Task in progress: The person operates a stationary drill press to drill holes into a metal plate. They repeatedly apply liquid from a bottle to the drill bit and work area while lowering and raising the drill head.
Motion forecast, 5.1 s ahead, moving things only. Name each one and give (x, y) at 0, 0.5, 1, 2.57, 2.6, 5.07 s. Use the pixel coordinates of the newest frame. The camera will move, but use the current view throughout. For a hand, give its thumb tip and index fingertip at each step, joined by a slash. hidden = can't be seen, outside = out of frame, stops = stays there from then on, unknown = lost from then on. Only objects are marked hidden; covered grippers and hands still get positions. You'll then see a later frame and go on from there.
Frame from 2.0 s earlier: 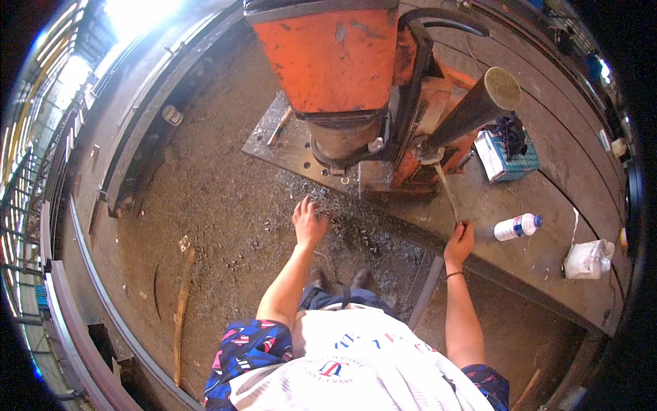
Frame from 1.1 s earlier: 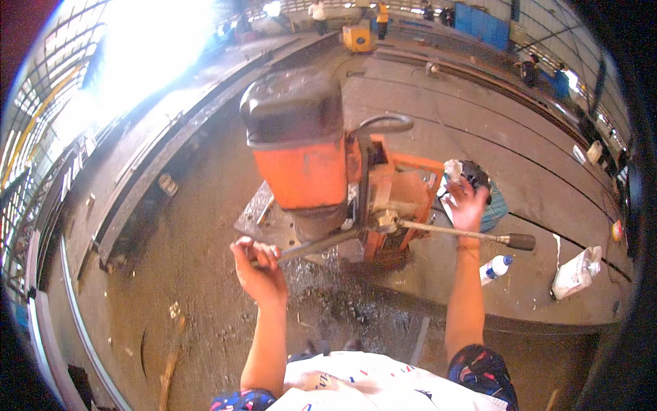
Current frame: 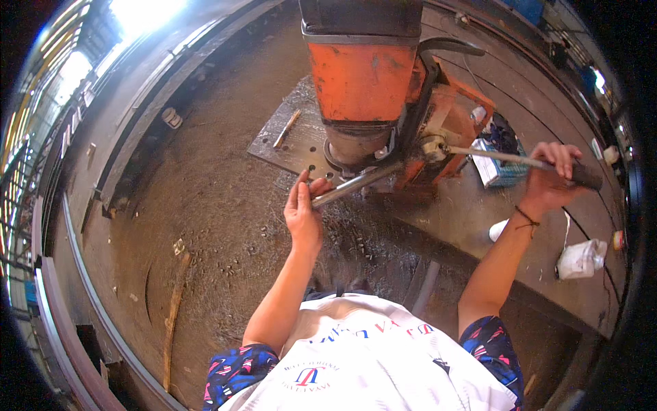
drill press feed handle (metal spokes with black grip): (435, 150) (425, 153) (419, 156) (421, 158) (421, 156) (436, 163)
left hand: (303, 185)/(307, 172) (314, 40)/(276, 11) (408, 31)/outside (403, 23)/outside (402, 23)/outside unknown
right hand: (591, 193)/(579, 154) (576, 90)/(561, 91) (577, 51)/(568, 57) (551, 26)/(548, 33) (551, 26)/(548, 33) (507, 171)/(491, 167)

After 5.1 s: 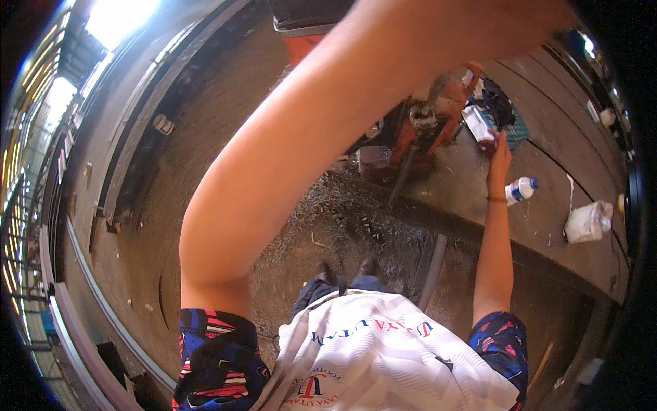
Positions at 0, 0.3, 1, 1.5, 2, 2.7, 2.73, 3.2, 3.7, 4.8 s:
white plastic bottle with blue cap: (519, 190) (519, 190) (519, 190) (519, 190) (519, 190) (519, 190) (519, 190) (519, 190) (522, 194) (334, 286)
drill press feed handle (metal spokes with black grip): (422, 116) (427, 118) (414, 157) (408, 65) (444, 117) (428, 122) (424, 119) (381, 113) (443, 115) (415, 117)
right hand: (507, 139)/(490, 136) (481, 249)/(467, 248) (392, 315)/(388, 319) (386, 318)/(383, 322) (432, 323)/(428, 327) (425, 327)/(419, 332) (424, 325)/(419, 330) (489, 231)/(501, 233) (493, 188)/(507, 193) (341, 281)/(349, 272)

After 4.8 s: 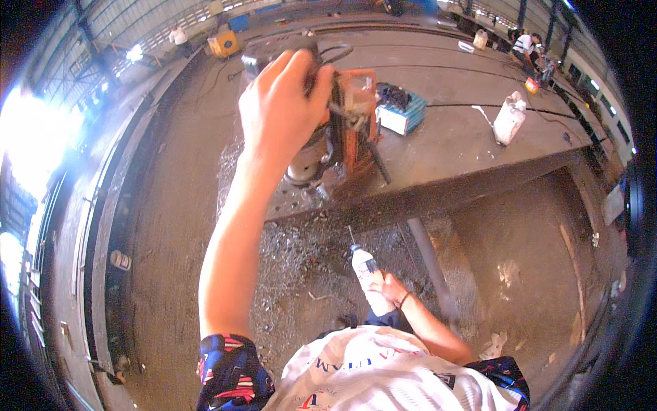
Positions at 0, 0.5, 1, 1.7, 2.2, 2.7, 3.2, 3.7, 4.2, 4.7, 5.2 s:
white plastic bottle with blue cap: (371, 279) (367, 287) (376, 273) (388, 269) (393, 267) (366, 275) (349, 290) (331, 291) stops
drill press feed handle (metal spokes with black grip): (351, 123) (355, 119) (351, 124) (352, 122) (352, 120) (352, 120) (358, 108) (357, 115) (358, 117) stops
left hand: (331, 70)/(313, 74) (342, 72)/(321, 74) (305, 77)/(294, 76) (328, 86)/(287, 88) (351, 225)/(320, 220) (363, 262)/(368, 262) (359, 273)/(367, 274) (344, 272)/(359, 274) (340, 274)/(356, 273) stops
right hand: (368, 288)/(368, 279) (361, 294)/(362, 284) (362, 281)/(360, 274) (374, 275)/(369, 271) (377, 271)/(371, 266) (382, 197)/(377, 181) (238, 81)/(249, 95) (248, 89)/(260, 102) stops

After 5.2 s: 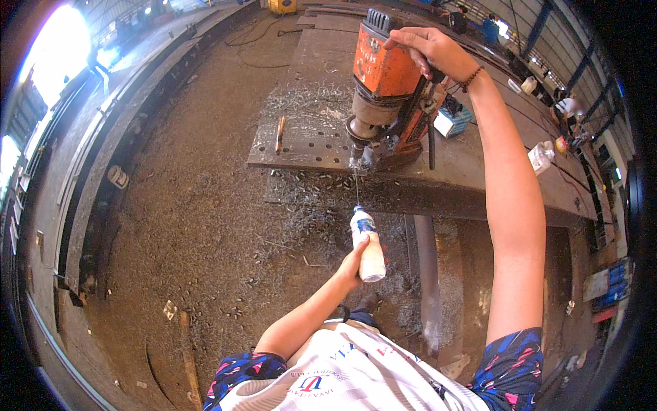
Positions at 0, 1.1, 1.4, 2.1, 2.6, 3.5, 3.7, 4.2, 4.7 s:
right hand: (396, 36)/(389, 49) (391, 41)/(386, 54) (391, 42)/(384, 53) (388, 41)/(383, 53) (389, 45)/(382, 54) (385, 48)/(383, 58) stops

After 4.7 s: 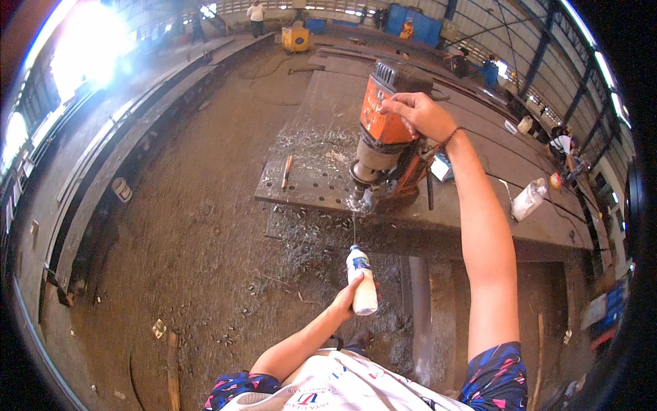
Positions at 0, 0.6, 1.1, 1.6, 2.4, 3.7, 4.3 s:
drill press feed handle (metal spokes with black grip): (425, 150) (428, 151) (427, 153) (426, 152) (413, 137) (409, 137) (408, 136)
right hand: (388, 104)/(385, 113) (385, 106)/(381, 112) (384, 107)/(380, 112) (381, 108)/(379, 115) (368, 116)/(373, 121) (365, 118)/(371, 124) (364, 120)/(371, 125)

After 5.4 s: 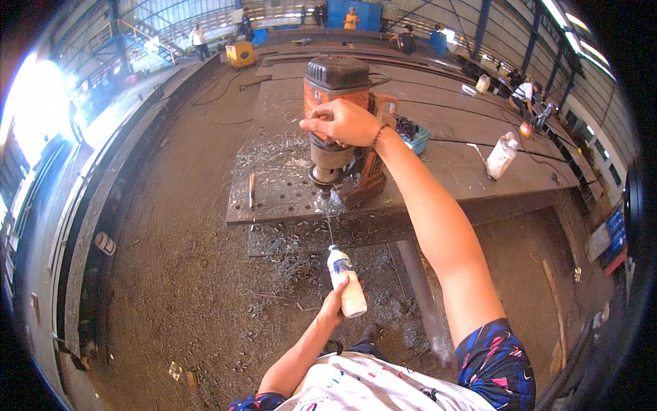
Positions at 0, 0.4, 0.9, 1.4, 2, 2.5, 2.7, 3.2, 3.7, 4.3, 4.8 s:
white plastic bottle with blue cap: (346, 282) (347, 284) (346, 283) (347, 283) (346, 284) (346, 284) (346, 283) (347, 284) (346, 284) (343, 275) (356, 262)
drill press feed handle (metal spokes with black grip): (354, 132) (354, 131) (355, 133) (353, 134) (352, 136) (351, 137) (351, 138) (351, 139) (350, 138) (379, 138) (379, 138)
left hand: (345, 278)/(356, 280) (346, 278)/(358, 281) (347, 278)/(357, 279) (346, 279)/(357, 280) (346, 279)/(357, 281) (346, 279)/(356, 280) (346, 279)/(357, 280) (347, 280)/(357, 281) (347, 280)/(358, 283) (346, 275)/(346, 272) (343, 242)/(333, 230)
right hand: (303, 126)/(312, 130) (303, 128)/(314, 131) (303, 130)/(313, 132) (301, 131)/(312, 134) (300, 134)/(312, 135) (300, 135)/(311, 136) (299, 136)/(310, 137) (300, 136)/(311, 137) (300, 136)/(308, 138) (361, 211)/(364, 198) (349, 276)/(347, 264)

